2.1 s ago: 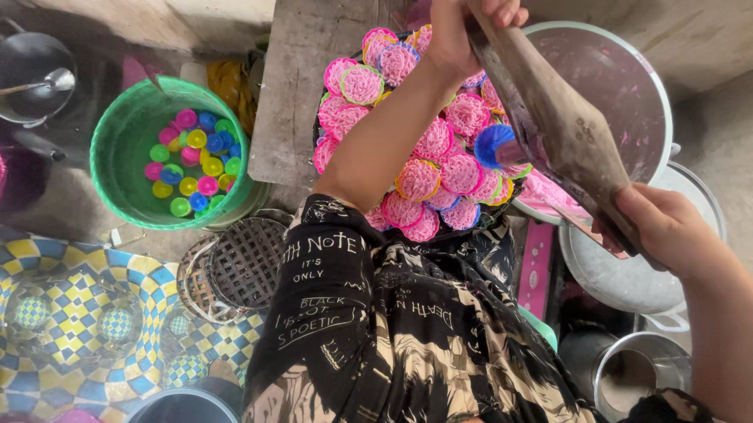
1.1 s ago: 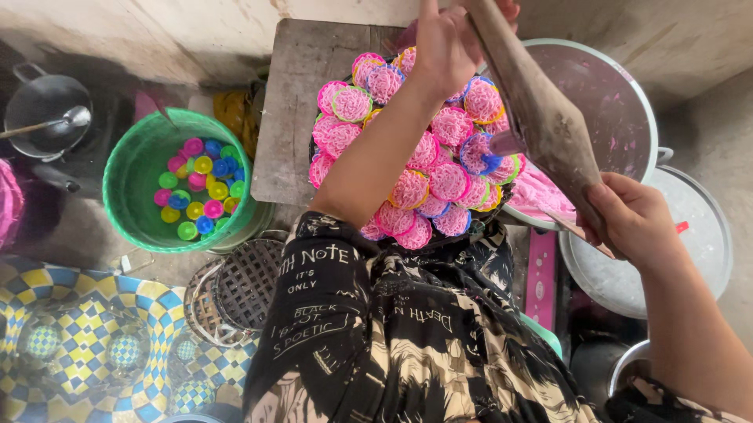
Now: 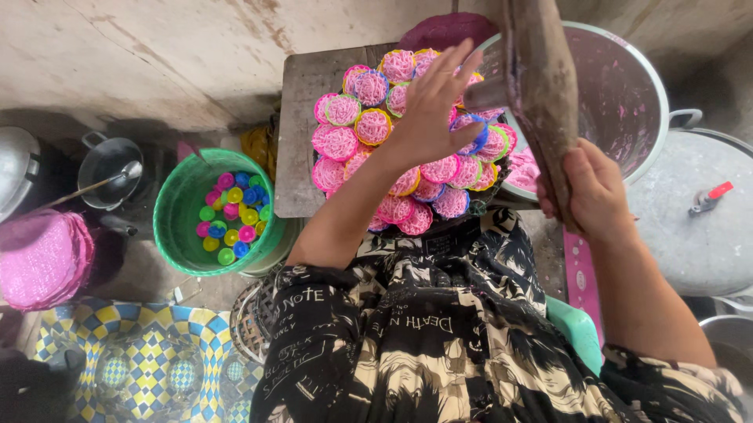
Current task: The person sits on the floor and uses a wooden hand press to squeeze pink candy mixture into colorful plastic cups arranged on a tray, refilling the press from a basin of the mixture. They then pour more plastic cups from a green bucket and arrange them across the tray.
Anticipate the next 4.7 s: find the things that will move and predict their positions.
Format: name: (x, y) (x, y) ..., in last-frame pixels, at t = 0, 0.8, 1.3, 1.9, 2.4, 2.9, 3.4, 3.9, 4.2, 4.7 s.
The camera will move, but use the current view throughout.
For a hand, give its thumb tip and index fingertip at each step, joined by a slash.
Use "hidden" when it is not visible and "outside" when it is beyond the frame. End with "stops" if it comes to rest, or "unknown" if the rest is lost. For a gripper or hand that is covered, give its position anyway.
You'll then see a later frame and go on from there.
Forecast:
wooden press plunger with white piston: (545, 88) (333, 191) (387, 176) (619, 195) (691, 150) (531, 139) (518, 125) (505, 111) (511, 116) (495, 165)
wooden press holder with metal barrel: (506, 94) (309, 198) (410, 198) (560, 199) (463, 160) (384, 150) (377, 158) (365, 152) (370, 157) (382, 157)
flat wooden spatula: (603, 209) (603, 209) (603, 209) (603, 209) (603, 209) (623, 184) (639, 165) (607, 168) (598, 165) (603, 138)
left hand: (480, 120)/(465, 66) (352, 175)/(345, 158) (406, 186)/(387, 165) (526, 210)/(521, 197) (472, 172)/(473, 116) (444, 161)/(434, 123) (441, 160)/(423, 124) (428, 157)/(409, 119) (432, 158)/(411, 120) (442, 163)/(427, 132)
right hand: (570, 148)/(544, 158) (489, 136)/(486, 127) (489, 114)/(499, 96) (567, 228)/(583, 205) (718, 165)/(731, 159) (600, 178)/(608, 148) (663, 179)/(659, 180) (629, 173)/(629, 175) (614, 170)/(605, 167) (643, 164)/(647, 152)

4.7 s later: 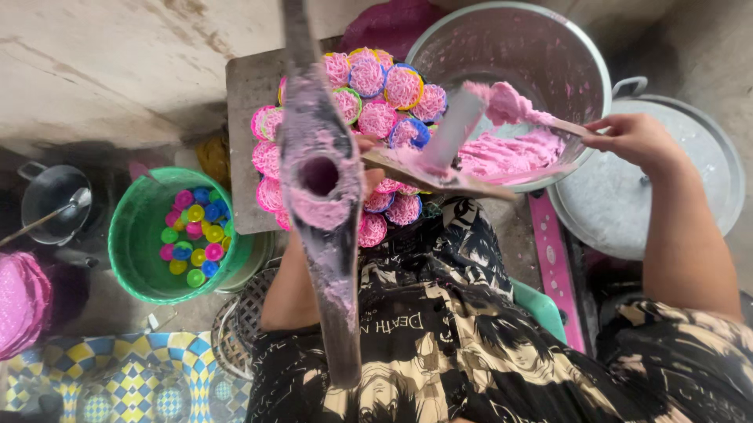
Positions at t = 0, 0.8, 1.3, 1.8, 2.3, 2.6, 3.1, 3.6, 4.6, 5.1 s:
wooden press plunger with white piston: (433, 172) (473, 169) (479, 184) (465, 183) (474, 189) (482, 201) (468, 178) (494, 168) (470, 140) (446, 154)
wooden press holder with metal barrel: (319, 176) (503, 141) (484, 130) (493, 147) (442, 122) (468, 128) (494, 148) (520, 125) (481, 90) (386, 66)
flat wooden spatula: (547, 121) (627, 102) (658, 101) (584, 146) (610, 108) (626, 116) (563, 142) (546, 90) (559, 111) (531, 133)
left hand: (381, 175)/(362, 145) (487, 146)/(492, 116) (476, 129)/(471, 111) (482, 143)/(478, 128) (475, 119)/(477, 112) (468, 137)/(462, 119) (485, 144)/(485, 126) (498, 113)/(496, 98) (474, 94)/(469, 79) (426, 99)/(432, 64)
right hand: (586, 145)/(589, 131) (675, 92)/(664, 66) (717, 109)/(744, 69) (608, 132)/(605, 124) (675, 122)/(703, 97) (684, 123)/(705, 88) (595, 146)/(586, 118) (604, 142)/(611, 128) (579, 130)/(598, 118) (558, 134)/(561, 130)

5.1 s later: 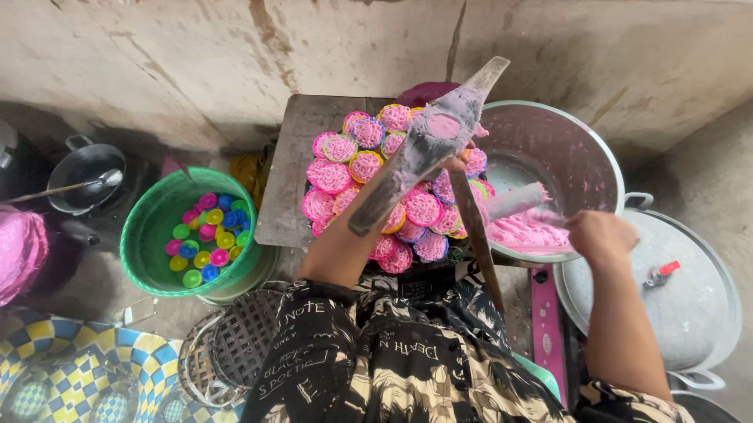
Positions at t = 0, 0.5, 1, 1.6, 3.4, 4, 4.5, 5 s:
wooden press plunger with white piston: (473, 217) (498, 244) (528, 212) (553, 163) (572, 175) (544, 185) (640, 225) (656, 274)
wooden press holder with metal barrel: (438, 132) (421, 151) (440, 212) (456, 199) (518, 191) (502, 194) (578, 203) (601, 248)
flat wooden spatula: (551, 219) (550, 235) (549, 254) stops
left hand: (466, 166)/(478, 140) (455, 187)/(461, 161) (455, 216)/(459, 192) (449, 208)/(445, 185) unknown
right hand: (575, 225)/(578, 223) (554, 230)/(464, 231) (566, 211)/(515, 200) (500, 255)/(585, 168) (623, 244)/(573, 220) (591, 264)/(572, 258) (615, 319)/(590, 249) (622, 355)/(604, 293)

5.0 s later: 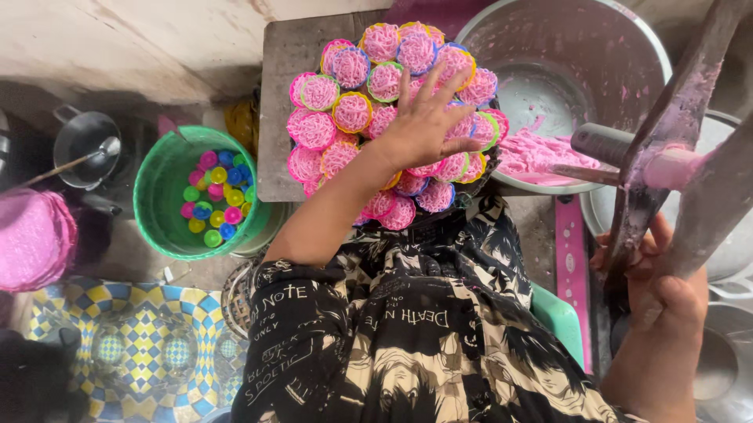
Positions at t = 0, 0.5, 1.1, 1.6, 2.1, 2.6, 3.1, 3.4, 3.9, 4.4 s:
wooden press plunger with white piston: (718, 188) outside outside outside (746, 224) (628, 235) (534, 256) (504, 264) (453, 249) (450, 240)
wooden press holder with metal barrel: (647, 162) (681, 185) (698, 196) (670, 198) (664, 202) (574, 237) (503, 263) (482, 262) (449, 256) (447, 251)
left hand: (476, 150)/(466, 114) (468, 130)/(451, 102) (458, 104)/(447, 101) (445, 110)/(455, 111) (459, 115)/(464, 113) (363, 83)/(351, 62) (192, 201)/(191, 201) (209, 239)/(222, 233) (227, 228)/(244, 227) (392, 253)/(398, 208)
right hand: (665, 286)/(647, 214) (668, 293)/(638, 230) (680, 304)/(650, 241) (668, 300)/(640, 241) (665, 300)/(636, 240) (647, 318)/(590, 275) (589, 293)/(539, 298) (569, 274)/(530, 296) (516, 231)/(493, 239) (509, 236)/(504, 236)

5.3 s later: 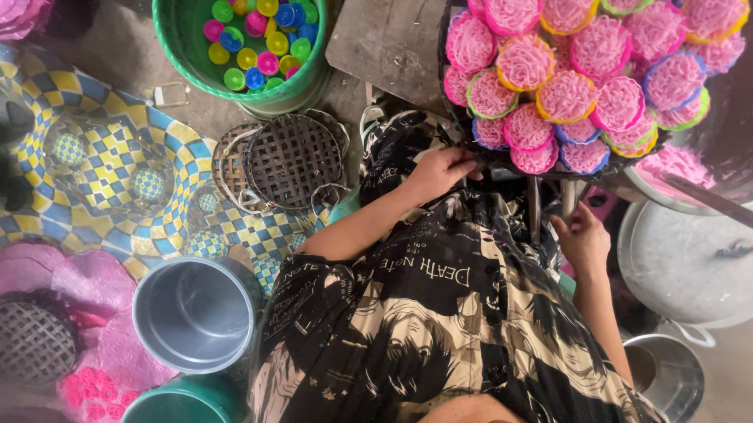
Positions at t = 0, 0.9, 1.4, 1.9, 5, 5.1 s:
woven tray stacked with filled cups: (582, 65) (582, 65) (582, 65) (585, 44) outside outside
small blue plastic cup: (674, 81) (674, 81) (674, 81) (674, 75) outside hidden
left hand: (472, 166)/(475, 164) (463, 161)/(467, 167) (374, 134)/(376, 119) (263, 15)/(256, 6) unknown
right hand: (553, 216)/(581, 198) (672, 125)/(650, 89) (689, 134)/(692, 103) outside outside outside

